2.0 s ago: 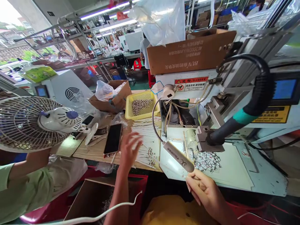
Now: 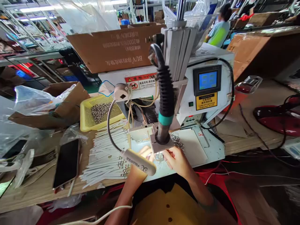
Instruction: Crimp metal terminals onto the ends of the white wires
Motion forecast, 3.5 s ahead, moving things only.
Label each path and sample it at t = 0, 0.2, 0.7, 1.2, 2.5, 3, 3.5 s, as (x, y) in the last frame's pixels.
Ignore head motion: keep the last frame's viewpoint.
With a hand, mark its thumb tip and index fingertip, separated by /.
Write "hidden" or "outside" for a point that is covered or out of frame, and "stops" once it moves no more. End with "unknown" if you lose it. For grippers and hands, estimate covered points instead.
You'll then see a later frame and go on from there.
white wire: (153, 154) (152, 154) (152, 154) (154, 155) (107, 149) hidden hidden
left hand: (153, 153)/(157, 160) (154, 153)/(156, 162) (154, 152)/(156, 161) (152, 154)/(155, 161) (113, 147)/(116, 145) (115, 151)/(119, 147) unknown
right hand: (162, 150)/(166, 158) (161, 150)/(166, 158) (162, 151)/(166, 156) (163, 151)/(167, 159) (185, 150)/(185, 153) (181, 153)/(180, 153) (163, 150)/(166, 156)

